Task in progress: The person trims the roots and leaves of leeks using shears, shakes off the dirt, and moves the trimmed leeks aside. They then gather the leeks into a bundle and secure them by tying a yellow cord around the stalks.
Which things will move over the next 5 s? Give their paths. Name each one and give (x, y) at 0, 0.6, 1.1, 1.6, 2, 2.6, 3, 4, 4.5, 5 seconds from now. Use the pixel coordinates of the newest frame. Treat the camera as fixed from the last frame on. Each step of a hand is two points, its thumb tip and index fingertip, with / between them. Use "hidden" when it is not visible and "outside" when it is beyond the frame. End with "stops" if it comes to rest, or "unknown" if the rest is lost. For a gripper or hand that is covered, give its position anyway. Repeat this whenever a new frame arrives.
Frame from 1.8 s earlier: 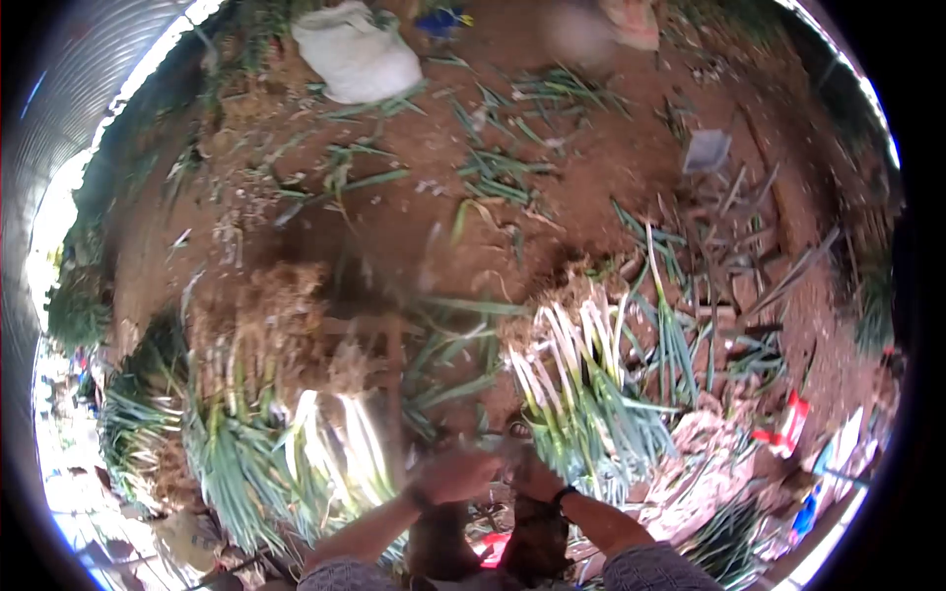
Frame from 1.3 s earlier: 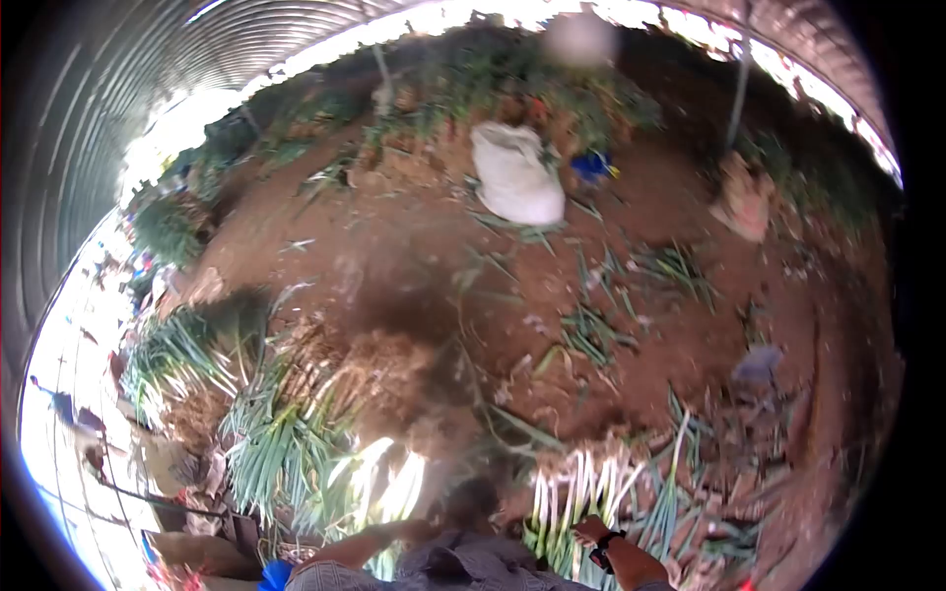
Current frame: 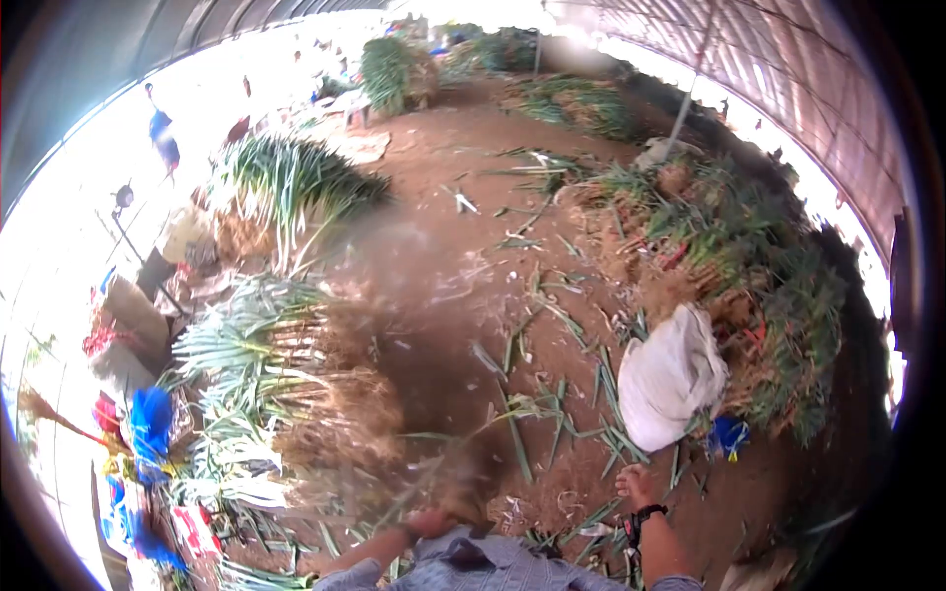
bunch of leeks with roots: hidden hidden hidden hidden (308, 234) (308, 234) (308, 233) (330, 241) (345, 248) (345, 253)
left hand: (453, 524)/(446, 515) (433, 284)/(434, 289) (420, 349)/(425, 359) (339, 219)/(341, 224) (312, 222)/(317, 225) (292, 219)/(296, 221) (291, 237)/(295, 238) (290, 240)/(292, 242) (292, 241)/(296, 244) (298, 232)/(300, 235)
right hand: (621, 476)/(620, 477) (584, 390)/(588, 395) (488, 217)/(490, 219) (420, 182)/(422, 184) (358, 173)/(359, 173) (289, 189)/(285, 190) (276, 216)/(269, 218) (289, 226)/(288, 225) (300, 223)/(298, 225) (293, 210)/(289, 210)

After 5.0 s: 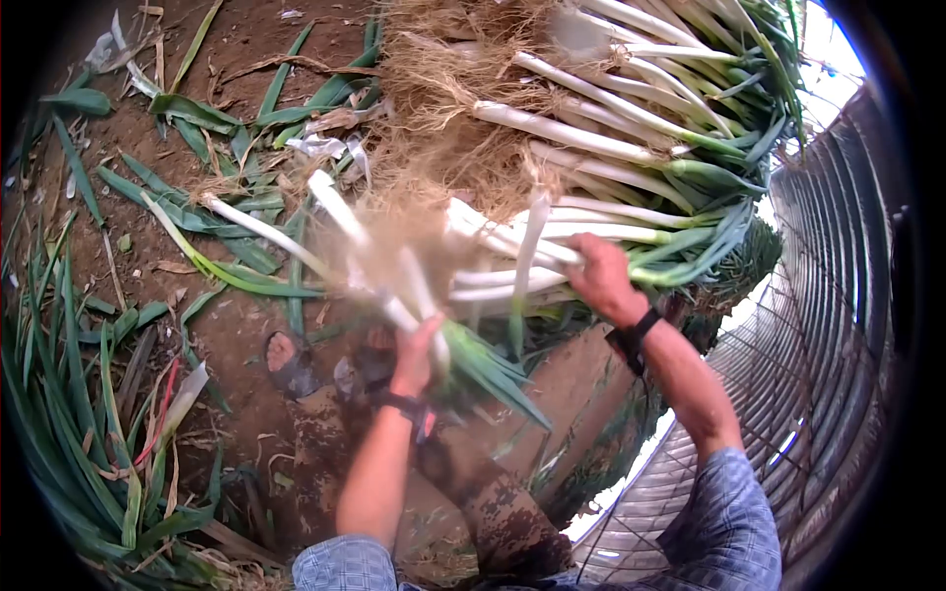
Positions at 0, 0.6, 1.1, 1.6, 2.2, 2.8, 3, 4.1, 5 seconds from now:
bunch of leeks with roots: (414, 307) (432, 295) (393, 300) (305, 286) (300, 303) outside hidden hidden hidden
left hand: (441, 318)/(435, 308) (476, 319)/(465, 300) (396, 307)/(395, 293) (295, 268)/(292, 261) (298, 304)/(295, 282) unknown
right hand: (563, 273)/(570, 246) (511, 312)/(511, 290) (432, 332)/(432, 305) (327, 278)/(336, 255) (342, 332)/(337, 287) outside unknown

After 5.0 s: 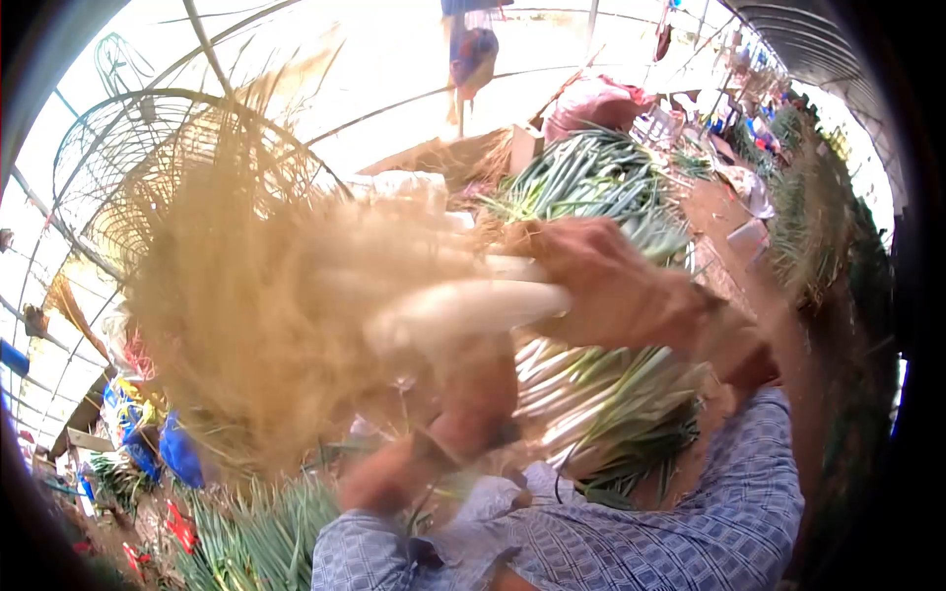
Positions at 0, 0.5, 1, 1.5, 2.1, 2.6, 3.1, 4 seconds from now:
bunch of leeks with roots: (429, 295) (537, 241) (510, 245) (476, 251) hidden hidden hidden hidden
pedestal fan with wire cage: (185, 199) (185, 199) (185, 199) (185, 199) (223, 207) (244, 177) (246, 163) (236, 160)
left hand: (439, 328)/(465, 273) (414, 467)/(421, 478) (399, 463)/(400, 467) (313, 378)/(306, 383) (257, 317)/(243, 315) (264, 300)/(252, 299) stops
right hand: (513, 292)/(514, 264) (565, 268)/(553, 251) (554, 269)/(547, 243) (461, 381)/(458, 373) (436, 388)/(442, 384) (460, 381)/(465, 376) (430, 380)/(443, 372) (410, 389)/(420, 378)

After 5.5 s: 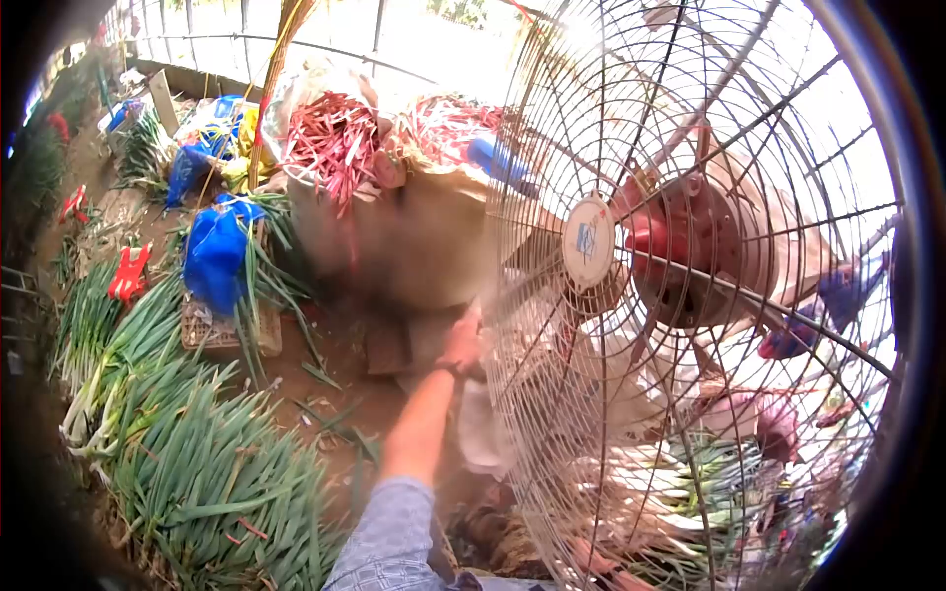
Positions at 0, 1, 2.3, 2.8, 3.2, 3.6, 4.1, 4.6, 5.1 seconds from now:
pedestal fan with wire cage: (673, 248) (700, 260) stops
left hand: (486, 330)/(481, 312) outside unknown
right hand: (550, 555)/(551, 548) (551, 543)/(547, 531) outside/(407, 590) outside outside unknown

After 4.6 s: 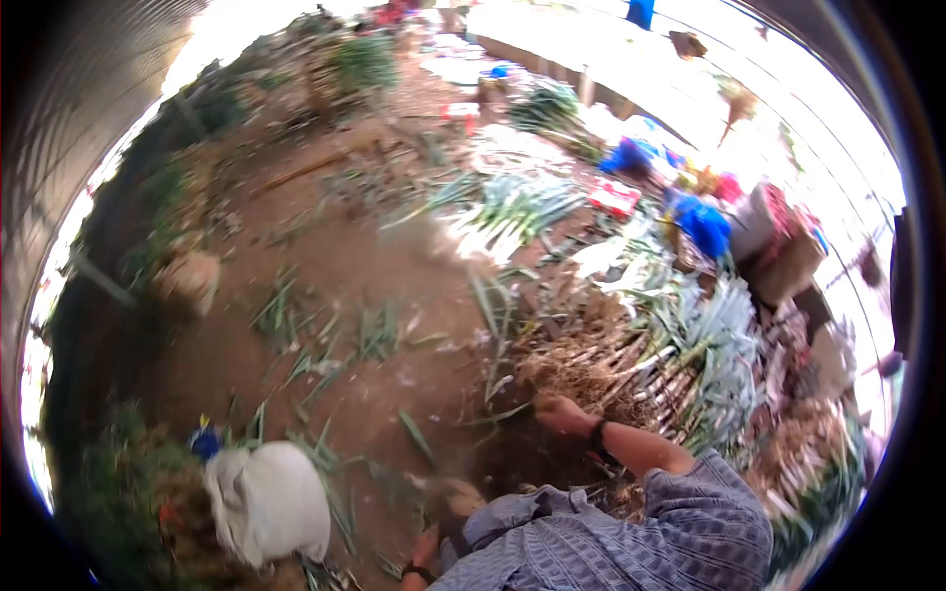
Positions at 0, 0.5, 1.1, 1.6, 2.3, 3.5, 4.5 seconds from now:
left hand: (439, 527)/(438, 528) (379, 366)/(379, 369) (422, 261)/(417, 267) (457, 190)/(455, 197) (517, 168)/(513, 174) (635, 171)/(634, 173) (589, 208)/(589, 208)
right hand: (541, 419)/(544, 419) (544, 439)/(548, 448) (531, 244)/(531, 249) (538, 241)/(542, 251) (586, 160)/(591, 165) (596, 127)/(597, 125) (502, 216)/(499, 214)

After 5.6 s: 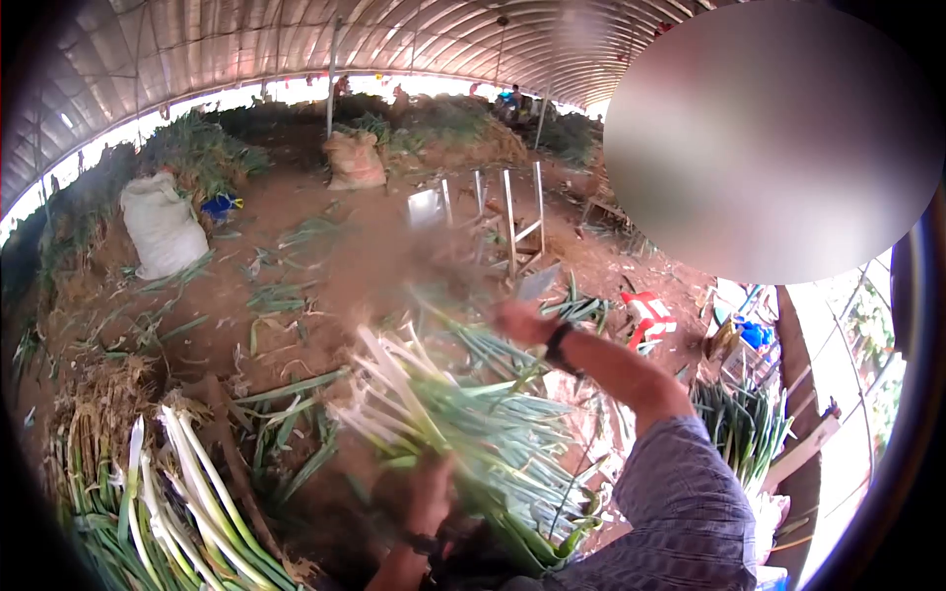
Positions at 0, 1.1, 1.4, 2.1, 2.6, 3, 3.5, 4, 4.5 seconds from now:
left hand: (445, 451)/(445, 446) outside/(273, 583) outside outside outside unknown
right hand: (500, 334)/(497, 330) (411, 423)/(405, 411) (301, 510)/(297, 499) (237, 547)/(245, 530) outside outside outside (256, 570)/(256, 554) (222, 577)/(221, 569)

